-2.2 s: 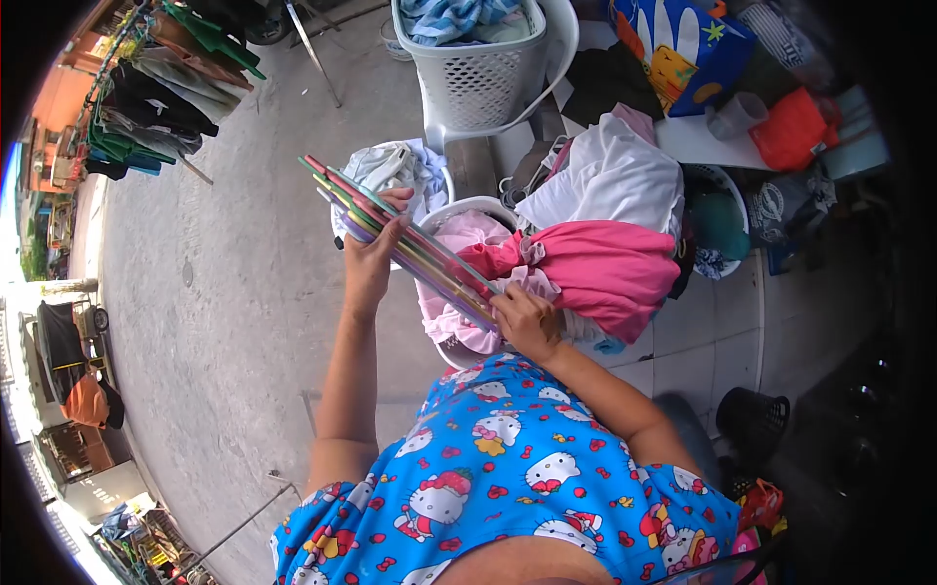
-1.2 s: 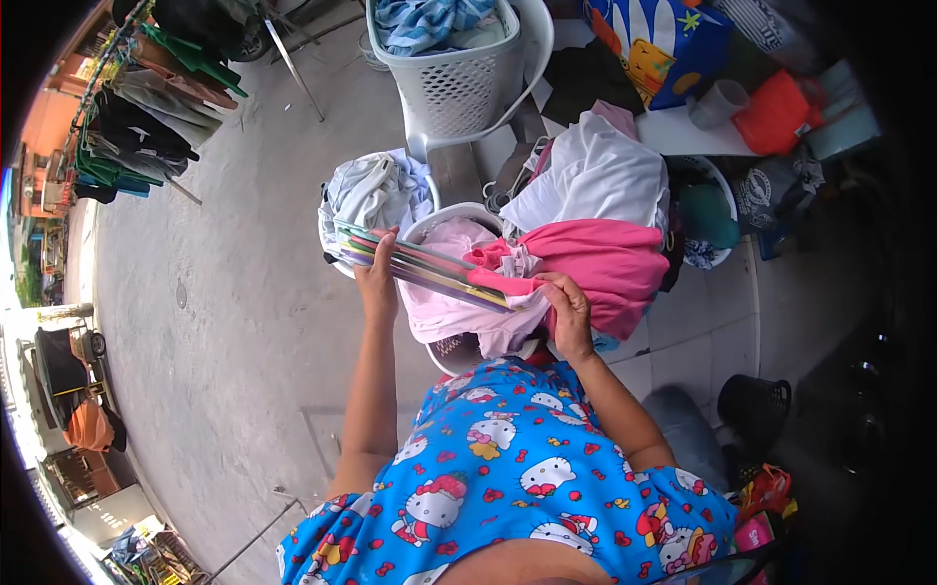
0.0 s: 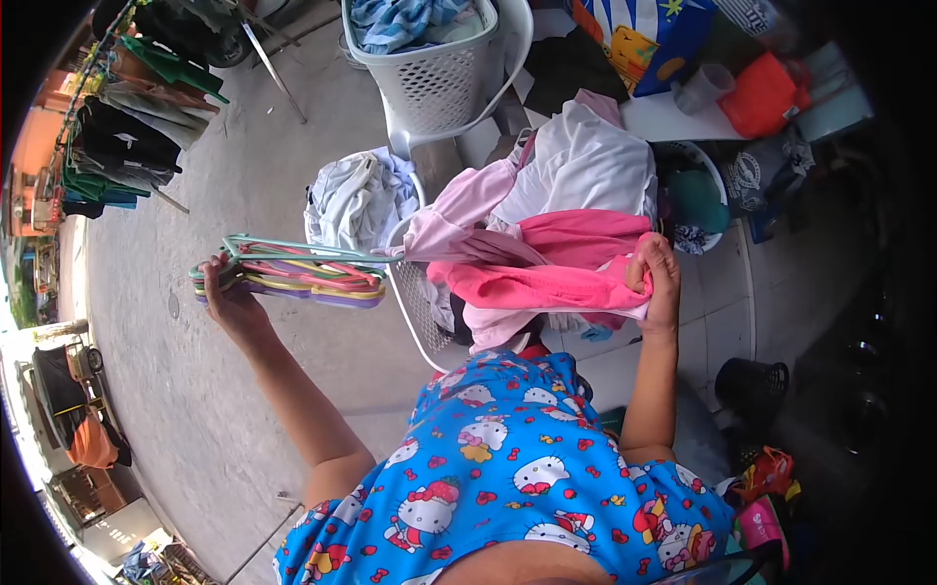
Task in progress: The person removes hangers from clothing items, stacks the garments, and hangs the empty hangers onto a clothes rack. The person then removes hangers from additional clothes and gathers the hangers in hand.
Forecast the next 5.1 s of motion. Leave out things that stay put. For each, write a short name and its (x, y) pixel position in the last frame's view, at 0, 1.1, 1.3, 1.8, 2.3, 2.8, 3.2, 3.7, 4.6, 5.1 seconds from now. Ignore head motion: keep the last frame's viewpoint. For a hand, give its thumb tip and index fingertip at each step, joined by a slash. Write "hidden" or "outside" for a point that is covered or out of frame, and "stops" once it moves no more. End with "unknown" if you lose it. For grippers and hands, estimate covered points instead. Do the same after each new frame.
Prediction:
bunch of colorful plastic hangers: (293, 273) (353, 298) (367, 295) (380, 296) (382, 315) (389, 338) (422, 328) (466, 308) (316, 307) (319, 374)
bright pink garment: (564, 266) (572, 267) (572, 267) (572, 267) (568, 268) (470, 292) (466, 304) stops
pale pink garment: (468, 234) (466, 288) (470, 283) (466, 277) (422, 279) stops
white shirt: (586, 168) (586, 168) (586, 168) (586, 168) (586, 168) (586, 168) (590, 204) (604, 206) (459, 239) (504, 223)
yellow plastic hanger: hidden hidden hidden hidden (670, 225) (666, 228) (664, 230) (677, 172) (304, 284) (310, 384)
left hand: (207, 268)/(210, 259) (272, 272)/(283, 270) (282, 262)/(295, 261) (269, 261)/(282, 258) (359, 277)/(335, 239) (354, 299)/(350, 272) (403, 294)/(378, 254) (465, 270)/(439, 225) (264, 276)/(274, 272) (248, 324)/(254, 318)
right hand: (650, 241)/(646, 262) (463, 336)/(458, 327) (450, 338)/(451, 329) (485, 295)/(486, 290) (591, 260)/(599, 252) (517, 265)/(521, 265) (633, 261)/(640, 265) (660, 249)/(670, 234) (504, 310)/(496, 305) (465, 245)/(466, 242)

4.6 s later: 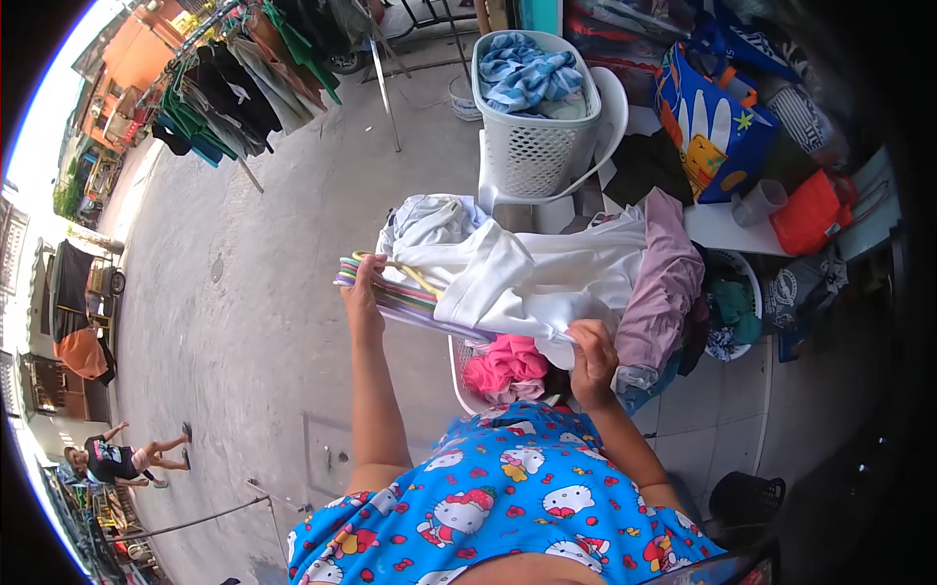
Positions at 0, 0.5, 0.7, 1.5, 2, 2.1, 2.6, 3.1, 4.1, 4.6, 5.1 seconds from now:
bunch of colorful plastic hangers: (403, 300) (387, 356) (375, 345) (308, 310) (326, 333) (363, 356) (571, 282) (480, 294) (459, 323) (469, 320) (443, 317)
white shirt: (534, 285) (571, 284) (519, 289) (493, 352) (474, 382) stops
yellow plastic hanger: (407, 273) (387, 355) (390, 341) hidden hidden hidden hidden hidden hidden hidden hidden
dusty pink garment: (662, 278) (662, 278) (662, 278) (662, 278) (649, 298) (652, 297) (662, 282) (495, 268) (511, 334) (532, 351) (532, 362)
pink plastic hanger: hidden hidden hidden hidden hidden hidden (688, 257) (506, 272) (505, 323) (511, 324) (465, 314)
white gathered garment: hidden hidden hidden (606, 271) (606, 271) (606, 271) (648, 272) (595, 277) (575, 302) (581, 296) (581, 307)
left hand: (368, 257)/(375, 258) (340, 290)/(346, 287) (325, 300)/(330, 291) (258, 294)/(208, 280) (252, 304)/(261, 265) (283, 297)/(293, 253) (582, 271)/(573, 224) (537, 302)/(529, 254) (453, 288)/(455, 285) (462, 285)/(465, 283) (425, 285)/(421, 282)
right hand: (570, 339)/(568, 330) (545, 286)/(545, 285) (520, 280)/(521, 269) (560, 317)/(564, 306) (666, 344)/(657, 352) (669, 345)/(662, 351) (676, 330)/(693, 310) (577, 359)/(576, 324) (572, 378)/(572, 373) (571, 356)/(571, 344) (595, 362)/(601, 359)

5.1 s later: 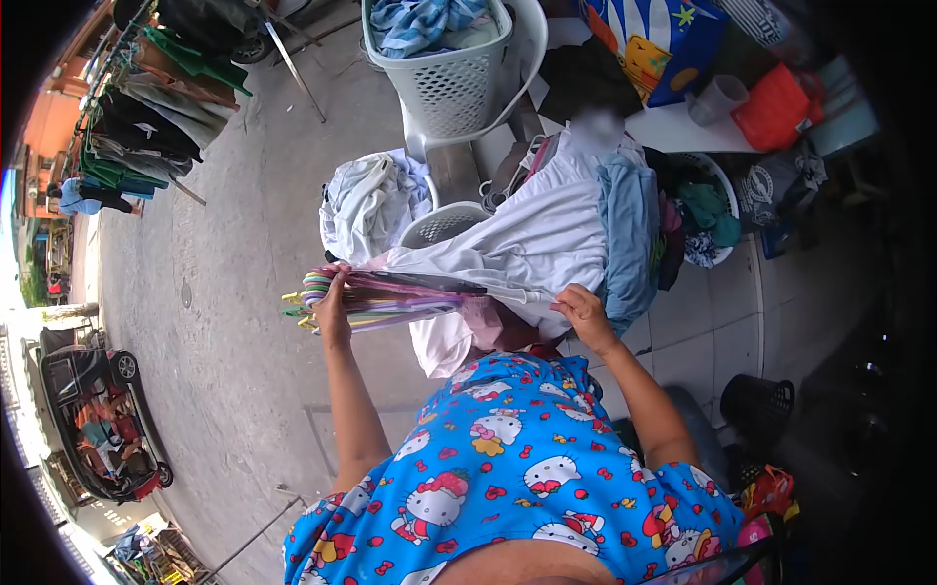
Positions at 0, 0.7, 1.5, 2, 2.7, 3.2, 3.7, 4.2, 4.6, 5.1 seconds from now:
bunch of colorful plastic hangers: (373, 300) (361, 327) (370, 341) (325, 346) (326, 328) (436, 317) (537, 237) (315, 355) (391, 313) (383, 295)
dusty pink garment: (486, 319) (420, 280) (430, 278) (459, 245) stops
pink plastic hanger: (395, 290) (375, 328) (385, 349) (346, 310) (336, 303) (459, 299) hidden hidden hidden hidden
white gathered garment: (520, 256) (534, 238) (534, 238) (541, 250) (528, 248) (528, 248) hidden hidden hidden hidden
light blue shirt: (627, 237) (627, 237) (627, 237) (627, 237) (627, 237) (638, 233) (638, 108) (548, 235) (534, 238) (539, 240)
teal shirt: hidden hidden hidden hidden hidden hidden (668, 223) (554, 315) (579, 304) (578, 303)
yellow and green hangers: hidden hidden hidden hidden hidden (673, 251) (591, 218) (348, 332) (418, 302) (423, 287)
left hand: (345, 272)/(340, 270) (356, 315)/(360, 306) (358, 348)/(367, 340) (280, 380)/(283, 375) (228, 324)/(238, 300) (376, 285)/(362, 250) (564, 266)/(546, 199) (272, 402)/(271, 328) (388, 293)/(393, 276) (399, 278)/(403, 263)
right hand: (553, 309)/(558, 305) (442, 269)/(431, 254) (438, 252)/(424, 251) (490, 283)/(486, 285) (653, 279)/(651, 286) (660, 267)/(659, 265) (598, 280)/(596, 234) (379, 411)/(367, 352) (474, 348)/(480, 328) (472, 362)/(485, 347)

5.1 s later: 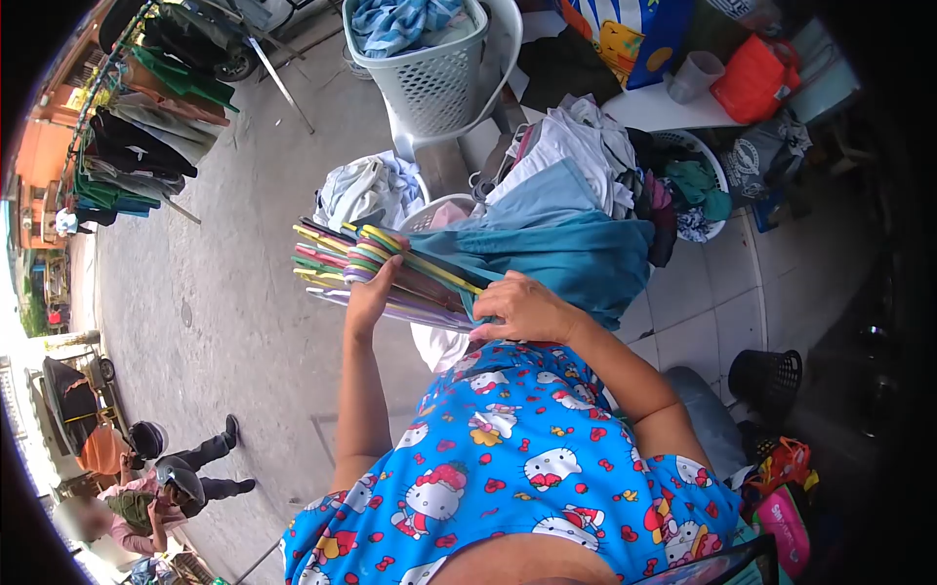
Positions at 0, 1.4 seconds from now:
light blue shirt: (530, 208) (474, 211)
teal shirt: (574, 266) (508, 273)
yellow and green hangers: (422, 263) (400, 252)
left hand: (398, 257)/(401, 243) (349, 219)/(364, 200)
right hand: (476, 332)/(487, 318) (535, 321)/(541, 314)

